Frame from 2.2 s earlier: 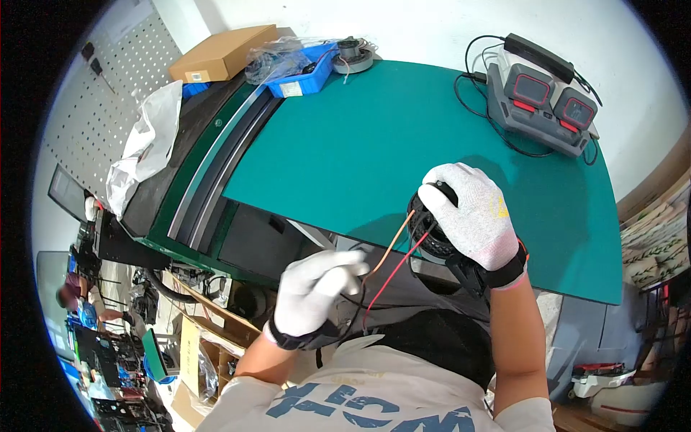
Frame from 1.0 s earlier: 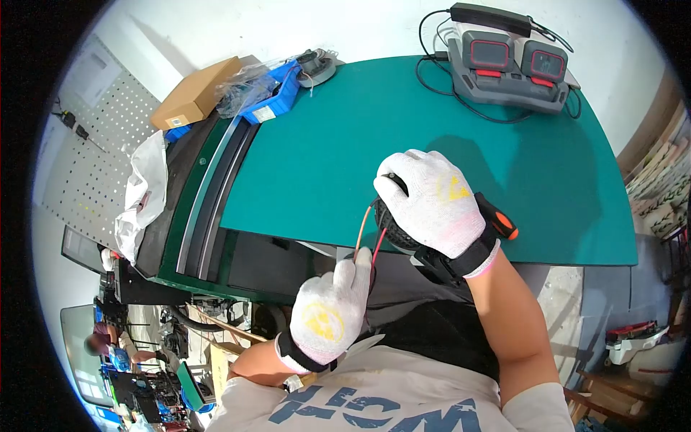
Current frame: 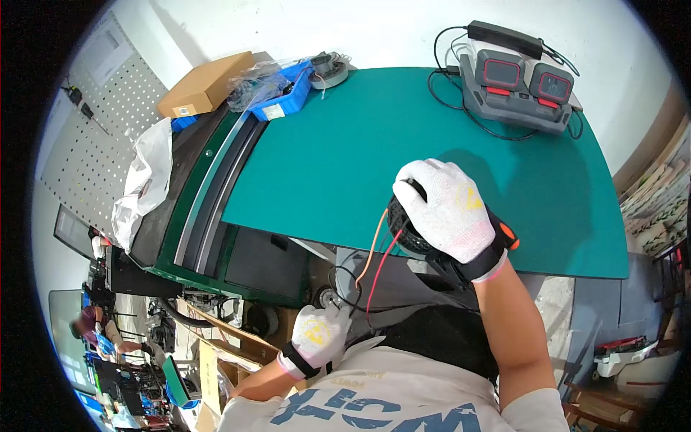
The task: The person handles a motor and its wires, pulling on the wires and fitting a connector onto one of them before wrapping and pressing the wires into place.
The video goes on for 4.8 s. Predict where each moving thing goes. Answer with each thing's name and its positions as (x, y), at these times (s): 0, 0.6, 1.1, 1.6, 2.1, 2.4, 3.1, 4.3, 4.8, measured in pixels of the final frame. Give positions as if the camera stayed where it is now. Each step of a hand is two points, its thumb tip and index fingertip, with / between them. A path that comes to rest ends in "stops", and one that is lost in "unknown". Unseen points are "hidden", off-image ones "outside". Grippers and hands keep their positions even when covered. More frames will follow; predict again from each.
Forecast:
orange wire: (371, 251) (371, 251) (383, 213) (370, 248) stops
red wire: (377, 275) (377, 275) (377, 275) (377, 275) (377, 275) (377, 275) hidden (385, 276) (389, 285)
left hand: (347, 325)/(347, 314) (353, 242)/(358, 235) (391, 224)/(380, 249) (370, 287)/(362, 300) (355, 316)/(358, 311) (339, 300)/(336, 276) (398, 236)/(393, 243) (366, 303)/(359, 320) (358, 333)/(352, 345)

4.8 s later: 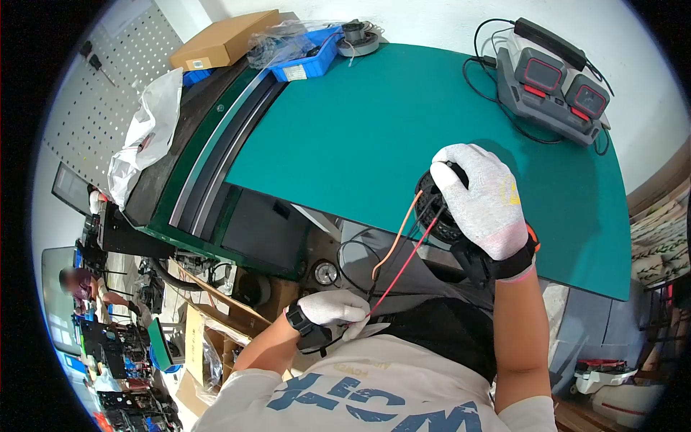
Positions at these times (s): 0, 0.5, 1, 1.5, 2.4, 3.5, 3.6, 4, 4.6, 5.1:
orange wire: (397, 238) (397, 238) (397, 238) (401, 226) (392, 228) (396, 255) (397, 255) (391, 244) stops
left hand: (363, 317)/(354, 329) (357, 323)/(360, 327) (387, 217)/(394, 212) (412, 181)/(411, 211) (383, 240)/(372, 255) (354, 308)/(344, 321) (352, 310)/(346, 322) (333, 289)/(342, 294) (371, 253)/(382, 244) (368, 269)/(377, 272)

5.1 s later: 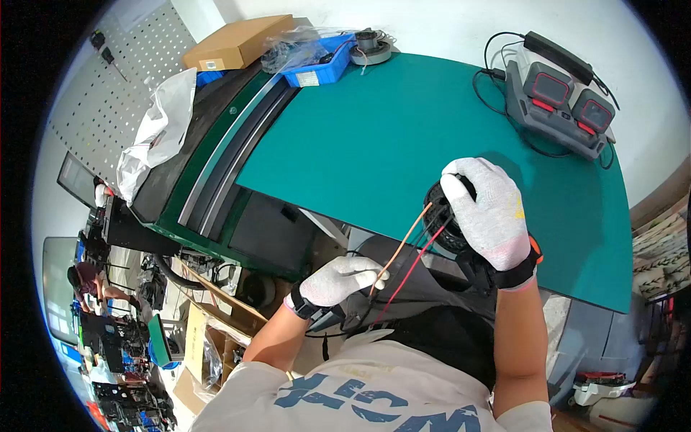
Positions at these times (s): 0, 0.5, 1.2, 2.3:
black round motor: (453, 214) (454, 214) (457, 214) (483, 212)
orange wire: (398, 249) (407, 249) (408, 238) (428, 219)
red wire: (408, 273) (408, 273) (407, 272) (435, 257)
left hand: (375, 276)/(384, 279) (380, 275)/(386, 273) (399, 255)/(416, 252) (438, 247)/(443, 250)
right hand: (454, 177)/(456, 177) (453, 179)/(455, 180) (452, 178)/(455, 180) (481, 219)/(517, 173)

